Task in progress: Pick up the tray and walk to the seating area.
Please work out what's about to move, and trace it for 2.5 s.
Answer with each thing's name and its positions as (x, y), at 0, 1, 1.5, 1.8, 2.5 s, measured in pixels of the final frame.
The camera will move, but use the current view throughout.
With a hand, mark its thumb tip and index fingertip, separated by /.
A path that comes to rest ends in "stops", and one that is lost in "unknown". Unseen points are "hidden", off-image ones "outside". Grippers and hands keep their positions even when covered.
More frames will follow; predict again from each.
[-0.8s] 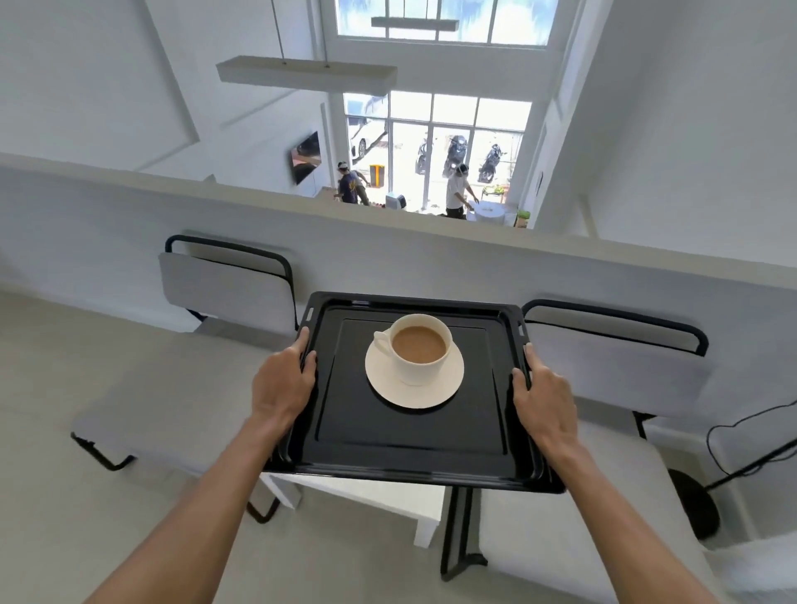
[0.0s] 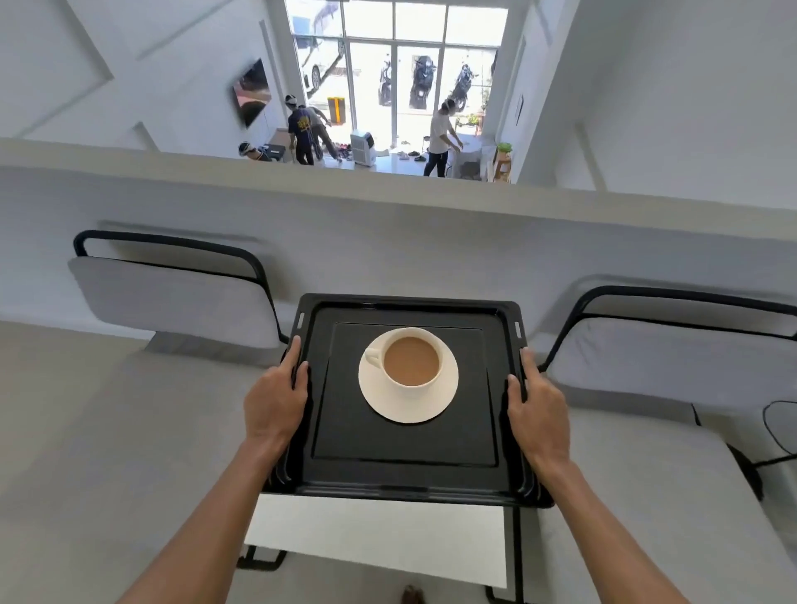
black metal tray: (408, 399) (389, 405) stops
white cup of coffee: (411, 361) (395, 385) stops
white saucer: (408, 376) (391, 391) stops
left hand: (301, 362)/(294, 336) (329, 378)/(323, 359) (334, 382)/(328, 365) stops
right hand: (513, 375)/(526, 345) (457, 400)/(470, 383) stops

